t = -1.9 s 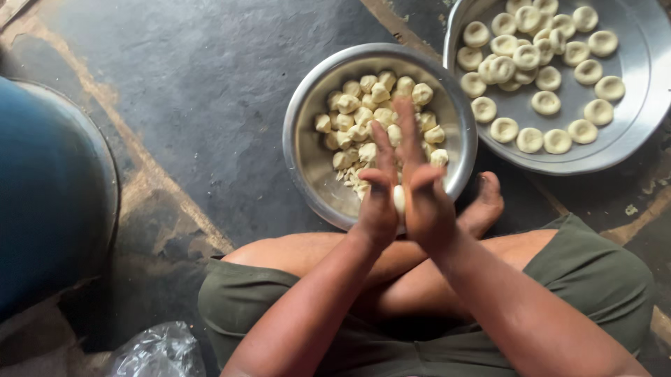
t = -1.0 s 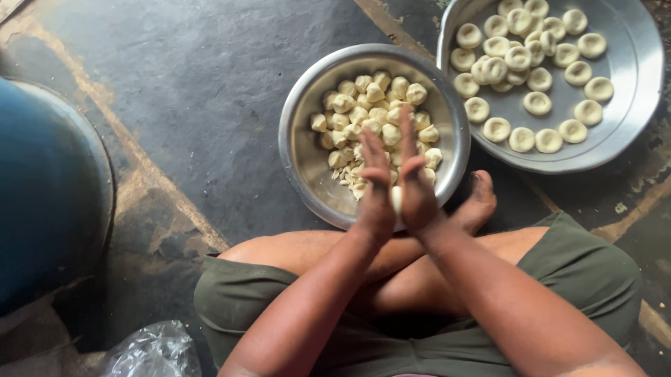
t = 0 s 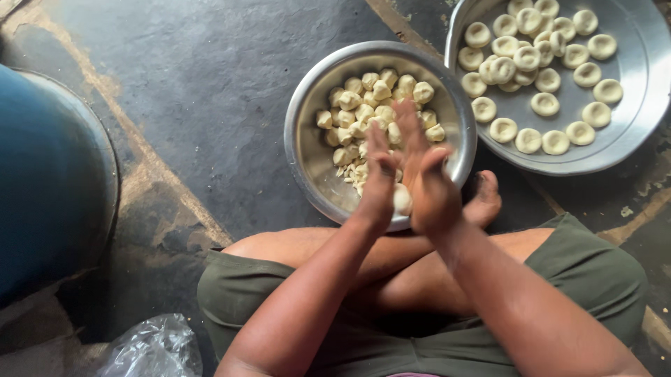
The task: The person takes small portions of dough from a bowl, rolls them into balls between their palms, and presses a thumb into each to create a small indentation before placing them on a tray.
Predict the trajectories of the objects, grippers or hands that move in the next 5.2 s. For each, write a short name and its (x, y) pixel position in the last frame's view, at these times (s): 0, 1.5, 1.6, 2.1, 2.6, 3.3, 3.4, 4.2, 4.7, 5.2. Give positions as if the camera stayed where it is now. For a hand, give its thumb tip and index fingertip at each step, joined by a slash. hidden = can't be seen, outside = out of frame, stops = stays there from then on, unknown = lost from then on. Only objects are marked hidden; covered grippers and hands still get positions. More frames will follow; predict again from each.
pale dough piece: (402, 198) (384, 199) (393, 211) (384, 210) (409, 146) (564, 67) stops
pale dough piece: hidden hidden hidden hidden hidden (379, 189) (381, 180) (412, 169) (400, 177) (400, 187)
left hand: (374, 159)/(367, 124) (363, 152)/(409, 161) (395, 165)/(407, 168) (398, 168)/(392, 155) (333, 129)/(342, 138) (336, 125)/(344, 130) (338, 125)/(345, 129) (382, 150)/(392, 159) (362, 141)/(380, 124) (341, 165)/(378, 125)
right hand: (439, 160)/(399, 112) (398, 177)/(388, 181) (384, 178)/(385, 154) (393, 172)/(381, 141) (424, 143)/(421, 139) (377, 192)/(380, 170) (379, 189)/(390, 179) (402, 177)/(402, 171) (383, 187)/(375, 155) (388, 188)/(386, 120)

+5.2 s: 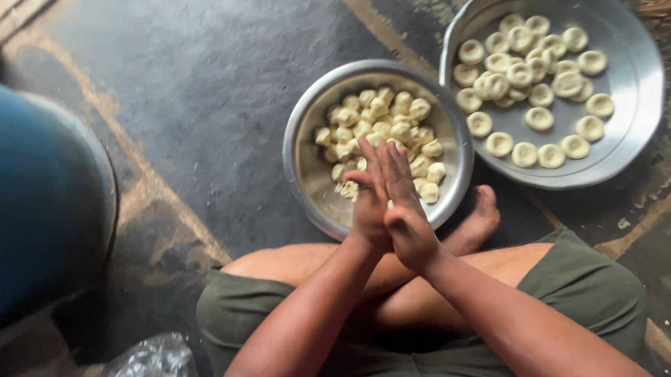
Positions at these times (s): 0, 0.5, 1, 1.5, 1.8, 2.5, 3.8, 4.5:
pale dough piece: (410, 201) (410, 213) (417, 215) (409, 210) (420, 213) (420, 213) (378, 200) (396, 228)
left hand: (350, 176)/(386, 137) (425, 204)/(379, 141) (397, 187)/(384, 136) (388, 177)/(373, 137) (393, 178)/(381, 135) (389, 175)/(386, 141) (356, 155)/(396, 163) (397, 176)/(401, 178)
right hand: (398, 202)/(396, 134) (442, 191)/(413, 130) (434, 201)/(392, 149) (444, 163)/(398, 133) (393, 190)/(413, 137) (437, 178)/(411, 130) (385, 217)/(380, 201) (405, 193)/(399, 156)

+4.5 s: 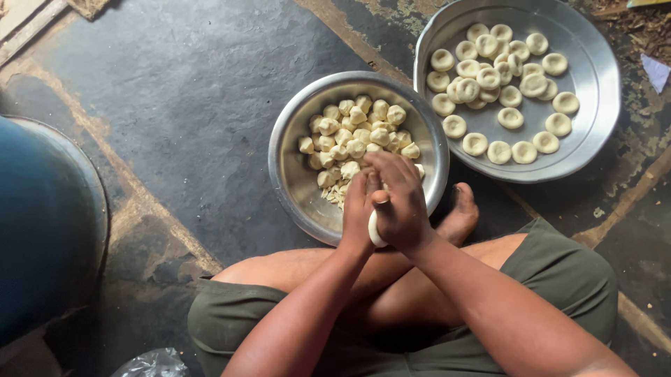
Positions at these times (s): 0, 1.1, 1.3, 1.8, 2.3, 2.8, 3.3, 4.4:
pale dough piece: (375, 228) (491, 53) stops
pale dough piece: hidden hidden (370, 189) (391, 178) (403, 173) (385, 199) (392, 187) (381, 230)
left hand: (375, 180)/(381, 182) (311, 136)/(318, 136) (320, 135)/(326, 136) (383, 170)/(385, 190) (369, 159)/(371, 180) (355, 168)/(369, 136) (357, 178)/(365, 132) (391, 218)/(340, 162)
right hand: (378, 192)/(373, 159) (364, 198)/(360, 164) (369, 193)/(371, 176) (388, 197)/(382, 175) (392, 174)/(392, 170) (394, 172)/(382, 133) (390, 181)/(387, 120) (396, 157)/(375, 114)

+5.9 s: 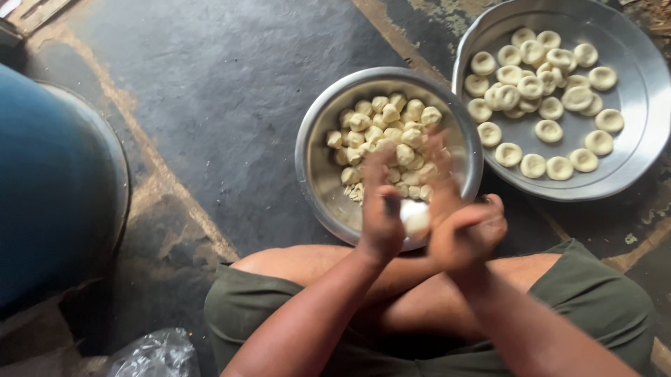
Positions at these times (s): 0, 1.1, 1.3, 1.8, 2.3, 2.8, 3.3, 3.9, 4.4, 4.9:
pale dough piece: (416, 223) (389, 220) (397, 246) (394, 234) (497, 106) (538, 66) stops
pale dough piece: hidden hidden hidden hidden hidden (375, 198) (395, 195) (413, 185) (417, 199) (430, 200)
left hand: (380, 197)/(392, 162) (363, 172)/(410, 180) (389, 189)/(422, 201) (382, 182)/(410, 179) (331, 150)/(340, 150) (341, 150)/(346, 151) (364, 153)/(365, 156) (381, 177)/(385, 179) (409, 185)/(413, 204) (395, 182)/(393, 177)
right hand: (473, 199)/(438, 133) (405, 219)/(392, 210) (395, 218)/(387, 183) (412, 193)/(392, 172) (490, 140)/(487, 140) (369, 203)/(381, 199) (403, 201)/(404, 195) (420, 194)/(413, 166) (404, 214)/(399, 185) (422, 182)/(417, 181)

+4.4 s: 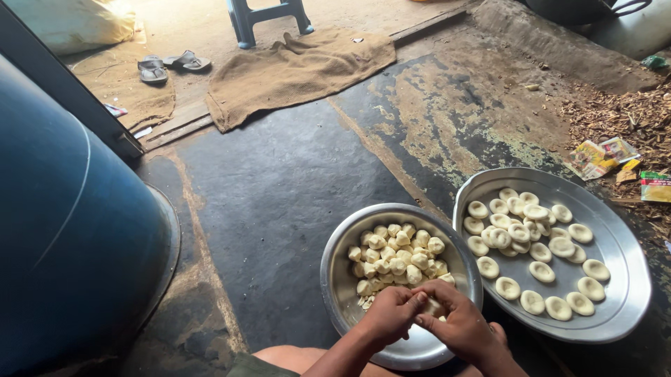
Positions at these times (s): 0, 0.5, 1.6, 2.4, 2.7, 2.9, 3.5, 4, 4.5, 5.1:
pale dough piece: (430, 308) (441, 312) hidden (410, 319) (410, 323) (416, 324) (407, 331) (423, 312) (409, 281) (403, 329)
left hand: (423, 294)/(426, 313) (411, 290)/(409, 285) (412, 313)/(404, 256) (394, 293)/(395, 258) (393, 292)/(389, 257) (392, 295)/(391, 257) (388, 292)/(385, 259) (400, 293)/(415, 276) (378, 276)/(407, 273) (381, 278)/(430, 291)
right hand: (417, 319)/(415, 291) (435, 293)/(430, 292) (433, 311)/(422, 259) (423, 310)/(418, 259) (426, 304)/(418, 260) (438, 315)/(420, 262) (429, 300)/(410, 262) (459, 294)/(441, 244) (409, 299)/(411, 280) (417, 310)/(403, 304)

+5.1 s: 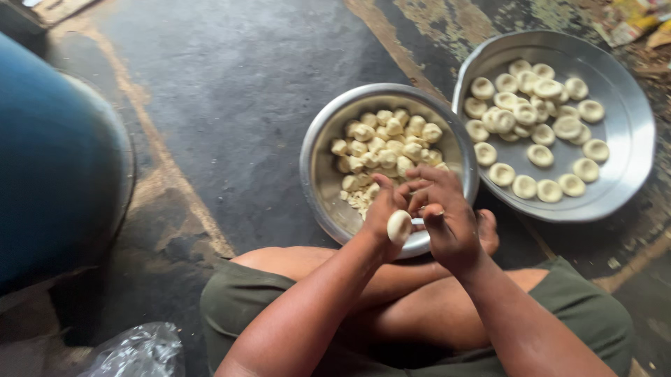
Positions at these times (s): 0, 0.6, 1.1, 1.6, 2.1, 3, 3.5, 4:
pale dough piece: (398, 226) (398, 241) (407, 199) (522, 111) stops
pale dough piece: hidden hidden hidden hidden hidden (431, 187) (399, 210) (406, 201)
left hand: (373, 173)/(427, 183) (405, 193)/(410, 184) (350, 152)/(356, 152) (335, 140)/(355, 142) (347, 141)/(357, 143) (399, 167)/(400, 170) (361, 165)/(417, 151) (392, 159)/(396, 170)
right hand: (420, 212)/(400, 202) (411, 196)/(407, 163) (422, 198)/(417, 191) (417, 190)/(422, 181) (411, 211)/(416, 201) (449, 168)/(422, 173) (428, 215)/(410, 172) (391, 215)/(402, 192)

